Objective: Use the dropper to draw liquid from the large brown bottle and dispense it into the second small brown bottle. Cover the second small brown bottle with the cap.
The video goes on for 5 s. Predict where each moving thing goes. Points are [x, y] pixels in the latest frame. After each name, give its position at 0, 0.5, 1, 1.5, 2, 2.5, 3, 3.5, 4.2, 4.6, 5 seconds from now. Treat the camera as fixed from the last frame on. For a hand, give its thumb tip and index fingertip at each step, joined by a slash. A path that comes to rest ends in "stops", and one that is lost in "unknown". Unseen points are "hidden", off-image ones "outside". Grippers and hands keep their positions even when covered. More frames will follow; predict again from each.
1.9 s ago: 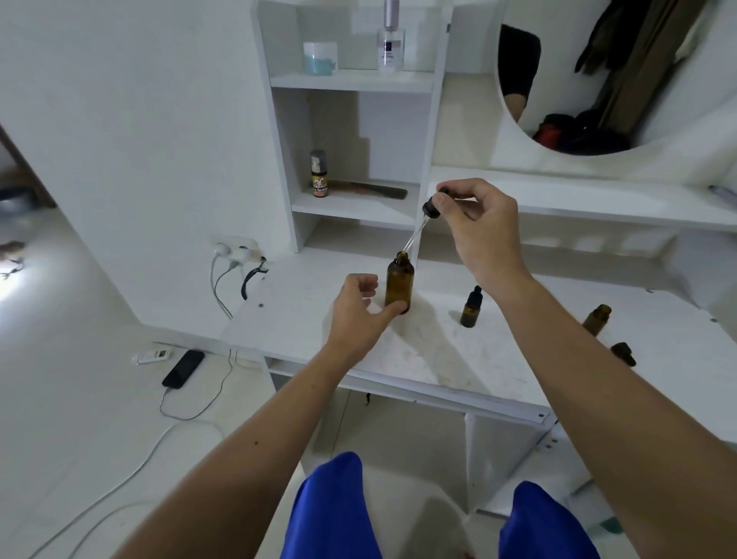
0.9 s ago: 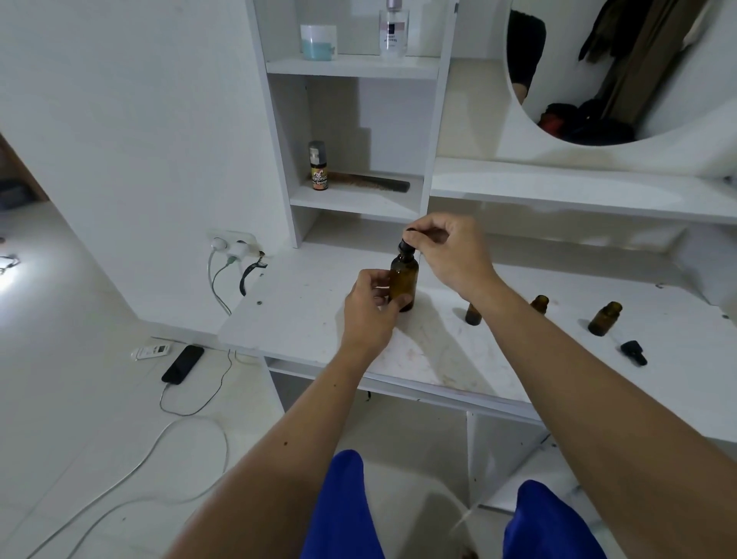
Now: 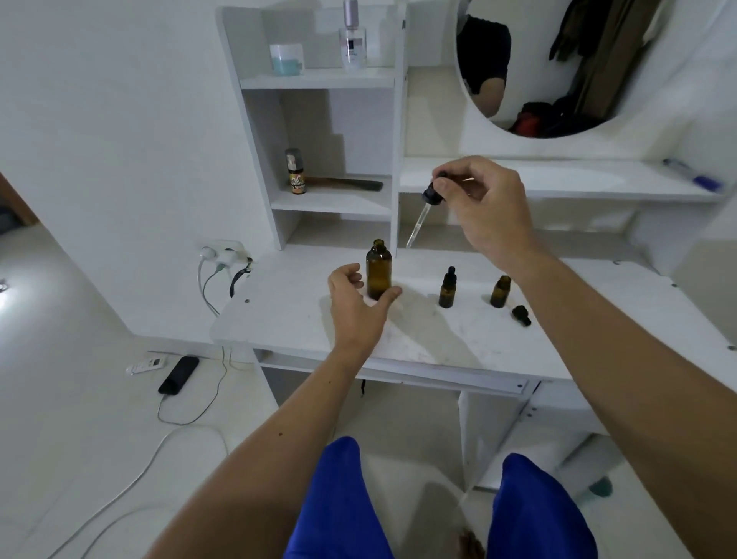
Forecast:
large glass dropper with black cap: [432, 197] [527, 230] [528, 245] [525, 250] [527, 250] [525, 224] [423, 199] [393, 199] [379, 240] stops
left hand: [399, 288]/[358, 267] [511, 304]/[487, 282] [512, 296]/[494, 274] [507, 297]/[498, 283] [506, 297]/[498, 283] [502, 311]/[484, 285] [402, 292]/[385, 280] [389, 279]/[364, 263] [388, 280]/[357, 263] [404, 287]/[379, 278] [473, 306]/[463, 291]
right hand: [440, 183]/[436, 175] [539, 218]/[535, 211] [540, 236]/[536, 230] [540, 238]/[534, 236] [540, 237]/[536, 236] [535, 210]/[534, 204] [429, 184]/[431, 180] [398, 186]/[400, 181] [390, 225]/[390, 220] [440, 245]/[439, 236] [521, 300]/[527, 291]

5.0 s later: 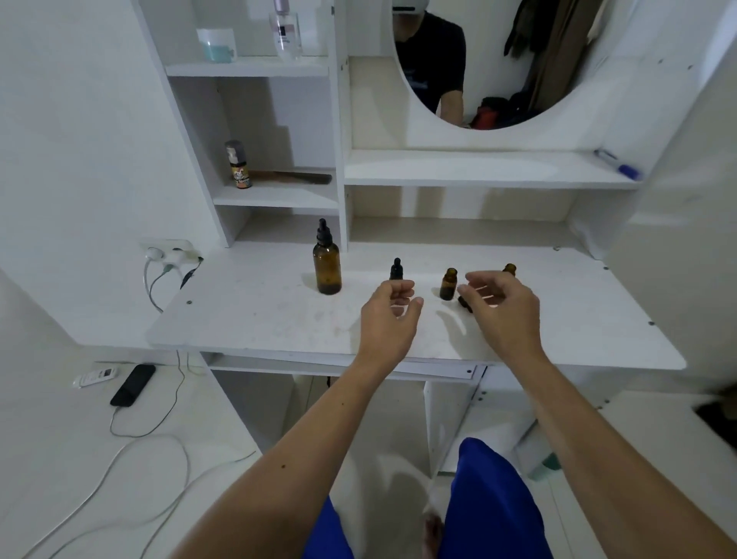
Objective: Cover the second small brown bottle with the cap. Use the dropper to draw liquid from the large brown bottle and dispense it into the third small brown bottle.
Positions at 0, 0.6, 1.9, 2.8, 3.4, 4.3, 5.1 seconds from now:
small black dropper cap: [464, 303] [477, 293] [451, 269] stops
left hand: [417, 296]/[408, 281] [452, 285]/[443, 269] [449, 286]/[445, 274] [444, 287]/[442, 278] [446, 288]/[443, 277] [449, 288]/[442, 279] [421, 309]/[411, 295]
right hand: [463, 288]/[468, 279] [477, 292]/[482, 291] [458, 271]/[449, 260] [442, 266]/[455, 265] [456, 274]/[451, 264] [451, 276]/[447, 268] [435, 240]/[438, 226]

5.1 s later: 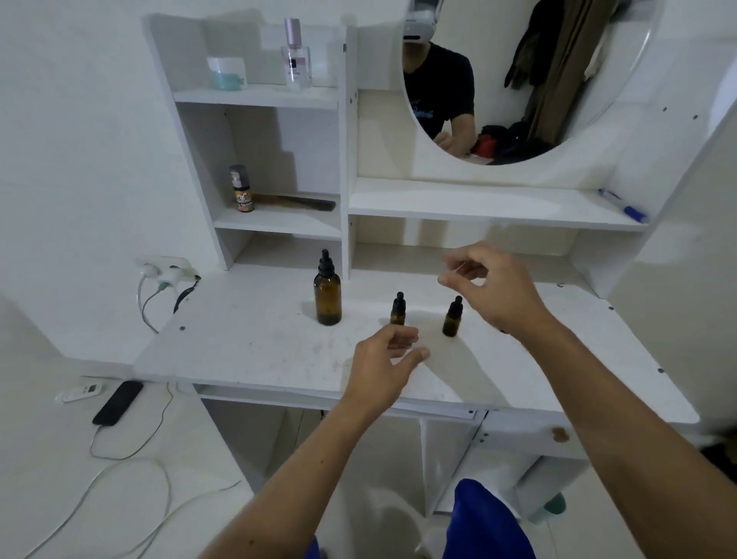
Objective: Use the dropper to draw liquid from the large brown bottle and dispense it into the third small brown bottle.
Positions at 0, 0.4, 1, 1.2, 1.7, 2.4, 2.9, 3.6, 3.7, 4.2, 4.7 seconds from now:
large glass dropper with black cap: [326, 264] [326, 264] [326, 268] [326, 267] [330, 244] [420, 230] [547, 263] [548, 277] [542, 283] [540, 286] [553, 265]
left hand: [425, 347]/[414, 331] [332, 316]/[303, 302] [331, 315]/[315, 293] [331, 315]/[316, 294] [332, 314]/[315, 293] [395, 329]/[364, 311] [520, 349]/[495, 316] [514, 323]/[510, 307] [513, 323]/[512, 308] [514, 323]/[513, 310] [521, 332]/[499, 305]
right hand: [441, 277]/[445, 262] [338, 261]/[341, 243] [326, 255]/[324, 255] [325, 256]/[323, 258] [331, 229]/[331, 228] [430, 216]/[427, 210] [559, 253]/[558, 249] [561, 268]/[560, 265] [554, 274]/[552, 274] [550, 277]/[545, 278] [567, 256]/[564, 249]

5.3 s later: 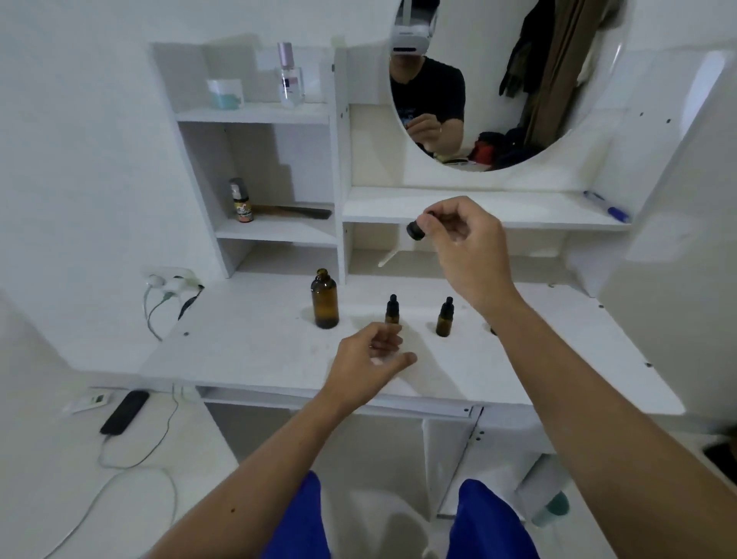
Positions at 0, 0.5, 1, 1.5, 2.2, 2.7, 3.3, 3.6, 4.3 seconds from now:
large glass dropper with black cap: [415, 232] [336, 235] [324, 244] [320, 272] [330, 233] [397, 248] [549, 278] [560, 277] [530, 284]
left hand: [413, 355]/[400, 329] [330, 313]/[301, 296] [330, 311]/[311, 295] [328, 314]/[311, 295] [329, 312]/[309, 292] [382, 338]/[350, 311] [521, 347]/[489, 311] [524, 331]/[495, 302] [500, 324]/[500, 313]
right hand: [424, 220]/[426, 217] [339, 222]/[344, 222] [322, 230]/[325, 229] [320, 261]/[320, 263] [333, 220]/[333, 218] [406, 236]/[405, 230] [560, 266]/[562, 260] [572, 266]/[573, 262] [538, 275]/[536, 275]

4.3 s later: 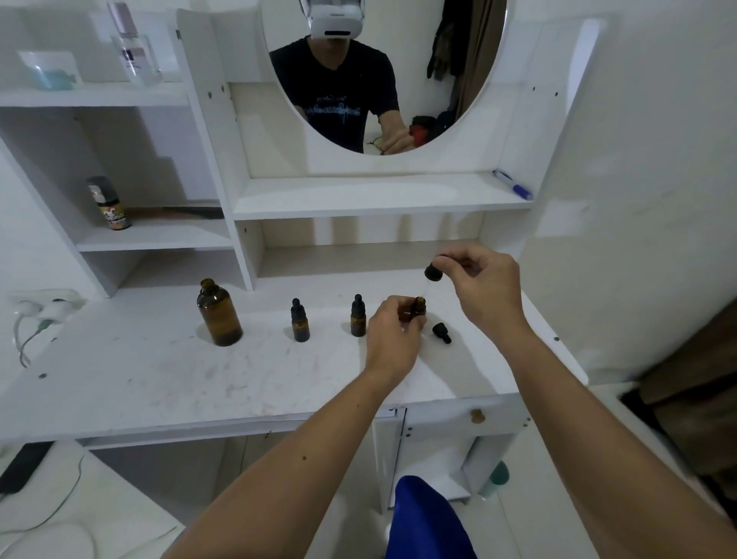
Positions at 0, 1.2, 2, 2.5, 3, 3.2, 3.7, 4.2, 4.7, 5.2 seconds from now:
large glass dropper with black cap: [433, 273] [446, 256] [220, 237] [200, 244] [193, 276] [195, 276] [194, 260] [208, 233] [352, 257] [453, 262]
left hand: [416, 315]/[415, 303] [416, 330]/[401, 305] [222, 339]/[197, 329] [229, 328]/[203, 306] [226, 330]/[205, 308] [227, 328]/[203, 308] [229, 328]/[204, 307] [231, 339]/[185, 312] [339, 351]/[303, 321] [429, 332]/[401, 300]
right hand: [440, 262]/[437, 263] [453, 246]/[453, 239] [232, 227]/[230, 214] [205, 234]/[204, 224] [194, 262]/[192, 262] [194, 261]/[193, 263] [192, 245]/[193, 242] [212, 217]/[215, 211] [360, 245]/[361, 238] [460, 248]/[464, 245]

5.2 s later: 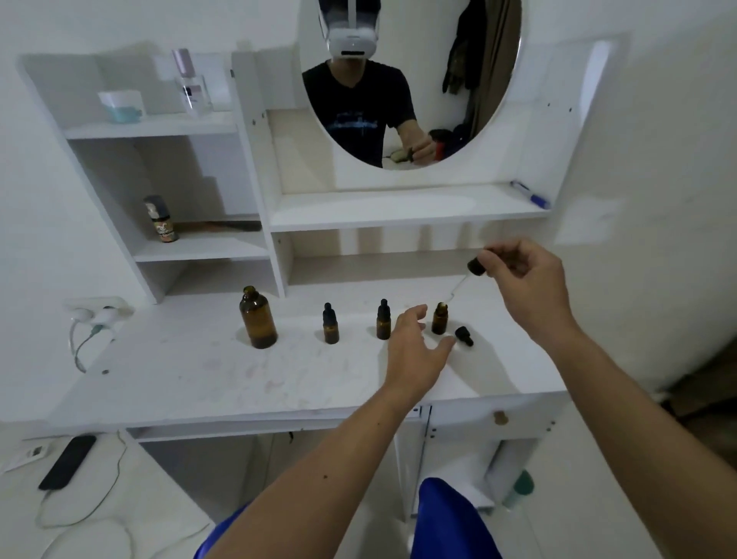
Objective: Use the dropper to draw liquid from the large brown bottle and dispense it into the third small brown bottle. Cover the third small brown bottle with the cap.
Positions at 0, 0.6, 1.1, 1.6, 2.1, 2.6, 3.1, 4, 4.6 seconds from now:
large glass dropper with black cap: [476, 267] [458, 278] [457, 279] [466, 267] [416, 271] [303, 268] [259, 243] [246, 288] [248, 287]
left hand: [453, 336]/[425, 306] [441, 325]/[438, 312] [439, 325]/[436, 311] [443, 329]/[426, 305] [410, 353]/[397, 329] [291, 347]/[277, 334] [267, 330]/[241, 313] [269, 327]/[242, 309] [306, 336]/[281, 326]
right hand: [482, 255]/[485, 252] [465, 269]/[462, 271] [462, 269]/[464, 272] [473, 256]/[476, 251] [422, 258]/[424, 252] [306, 255]/[308, 248] [262, 229]/[266, 223] [247, 278]/[250, 271] [352, 291]/[359, 283]

